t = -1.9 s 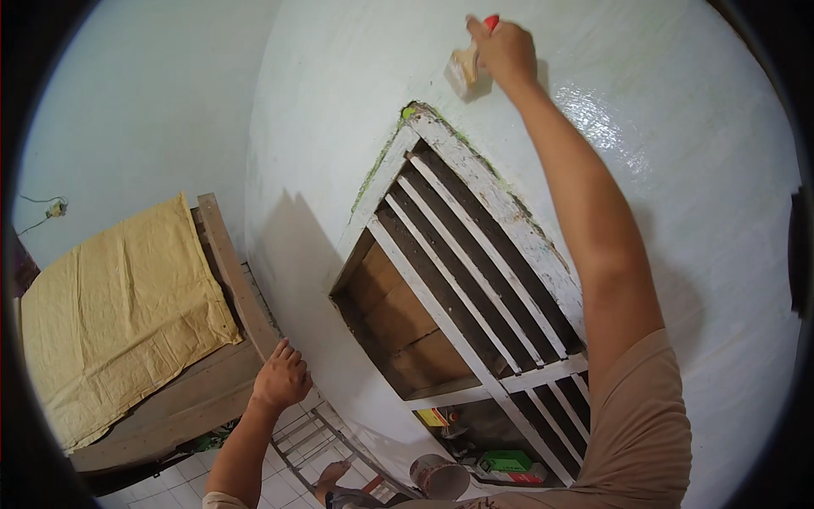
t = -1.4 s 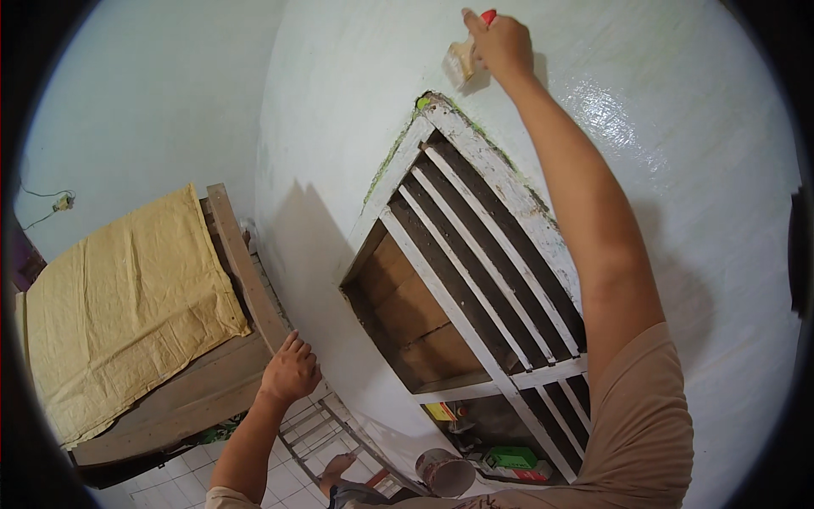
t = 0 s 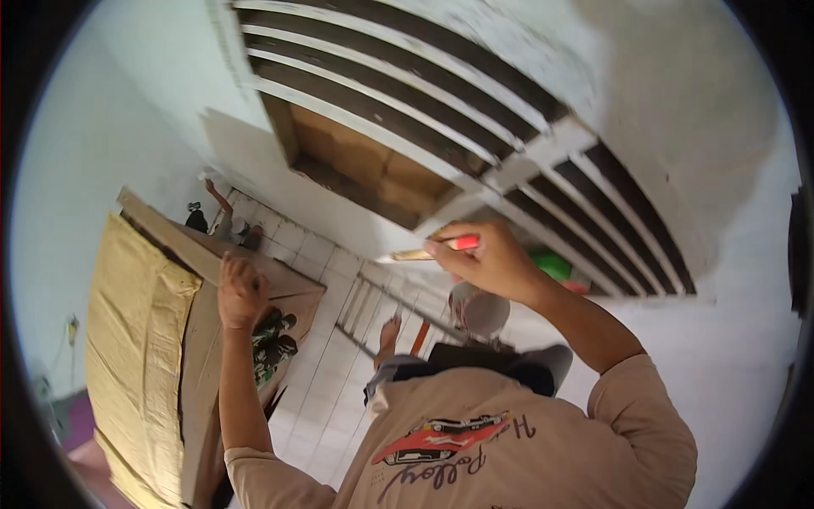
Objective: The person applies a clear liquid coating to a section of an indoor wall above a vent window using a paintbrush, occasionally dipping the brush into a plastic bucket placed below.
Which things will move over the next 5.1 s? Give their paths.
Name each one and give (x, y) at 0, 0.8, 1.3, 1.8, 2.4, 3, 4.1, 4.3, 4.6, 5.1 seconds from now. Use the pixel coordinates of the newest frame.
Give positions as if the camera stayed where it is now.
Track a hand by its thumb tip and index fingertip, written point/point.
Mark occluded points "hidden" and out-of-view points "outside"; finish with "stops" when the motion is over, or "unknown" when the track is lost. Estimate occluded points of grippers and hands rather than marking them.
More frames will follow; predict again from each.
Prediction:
wooden paintbrush with red tip: (422, 252) hidden hidden (492, 313) (501, 320) (507, 327) (405, 118) (262, 2) outside outside
left hand: (260, 274)/(255, 275) (242, 274)/(239, 275) (241, 274)/(237, 275) (241, 274)/(236, 274) (242, 271)/(238, 268) (244, 270)/(239, 268) (266, 273)/(261, 272) stops
right hand: (434, 251)/(433, 247) (478, 310)/(482, 307) (470, 312)/(473, 308) (491, 317)/(496, 310) (512, 328)/(507, 328) (518, 337)/(512, 338) (426, 158)/(427, 148) (294, 28)/(293, 33) outside outside

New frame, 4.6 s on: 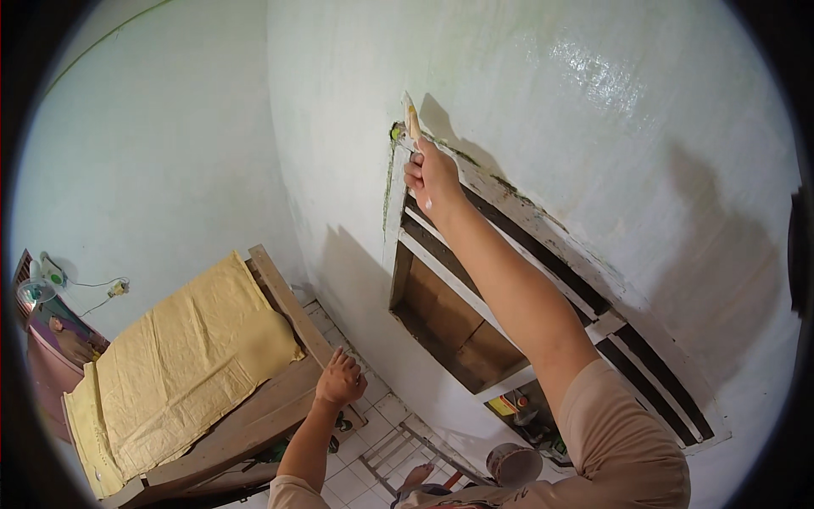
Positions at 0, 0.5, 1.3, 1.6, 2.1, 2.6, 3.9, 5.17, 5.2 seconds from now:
wooden paintbrush with red tip: (413, 129) (448, 136) (447, 142) (436, 130) (507, 190) (553, 221) (411, 89) (405, 84) (407, 84)
right hand: (419, 137)/(419, 150) (448, 143)/(448, 156) (450, 148)/(451, 163) (438, 132)/(440, 145) (516, 203)/(511, 212) (565, 241)/(558, 248) (413, 82)/(423, 85) (393, 59)/(408, 56) (393, 59)/(409, 57)

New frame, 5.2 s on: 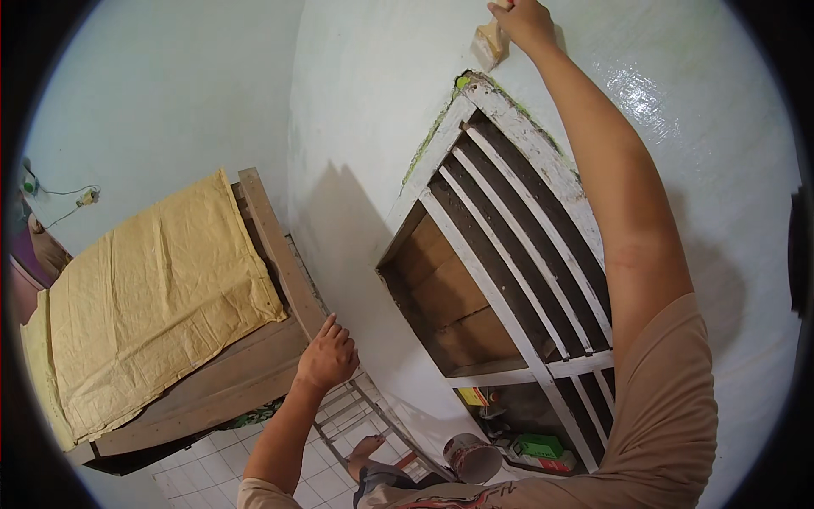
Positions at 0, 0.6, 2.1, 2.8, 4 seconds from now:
wooden paintbrush with red tip: (493, 34) (484, 11) (473, 37) (526, 19) (516, 424)
right hand: (490, 3)/(506, 8) outside (466, 6)/outside outside (524, 425)/(524, 420)

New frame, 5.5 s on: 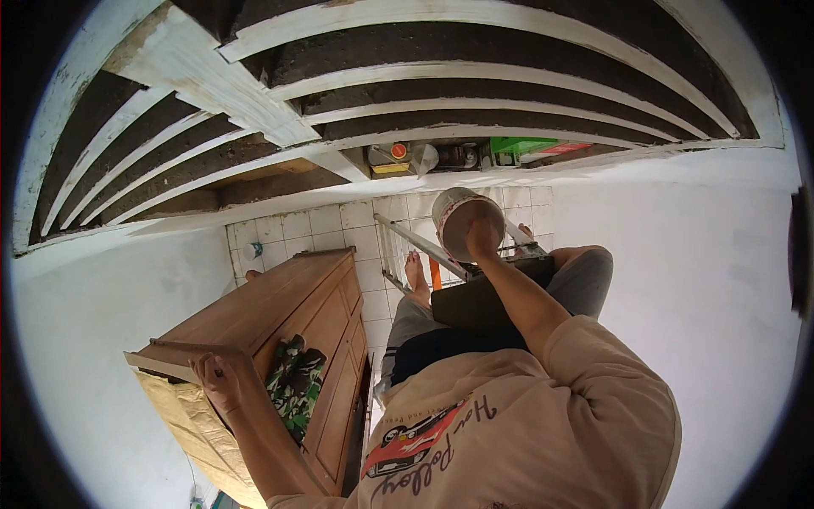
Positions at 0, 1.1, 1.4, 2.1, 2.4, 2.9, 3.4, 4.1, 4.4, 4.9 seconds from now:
wooden paintbrush with red tip: hidden (509, 221) (515, 221) (427, 182) hidden hidden hidden hidden hidden hidden
left hand: (215, 358)/(214, 358) (215, 354)/(214, 352) (217, 352)/(214, 350) (225, 347)/(224, 348) (230, 341)/(228, 341) stops
right hand: (469, 224)/(471, 218) (540, 219)/(531, 228) (543, 226)/(535, 232) (488, 155)/(467, 175) unknown

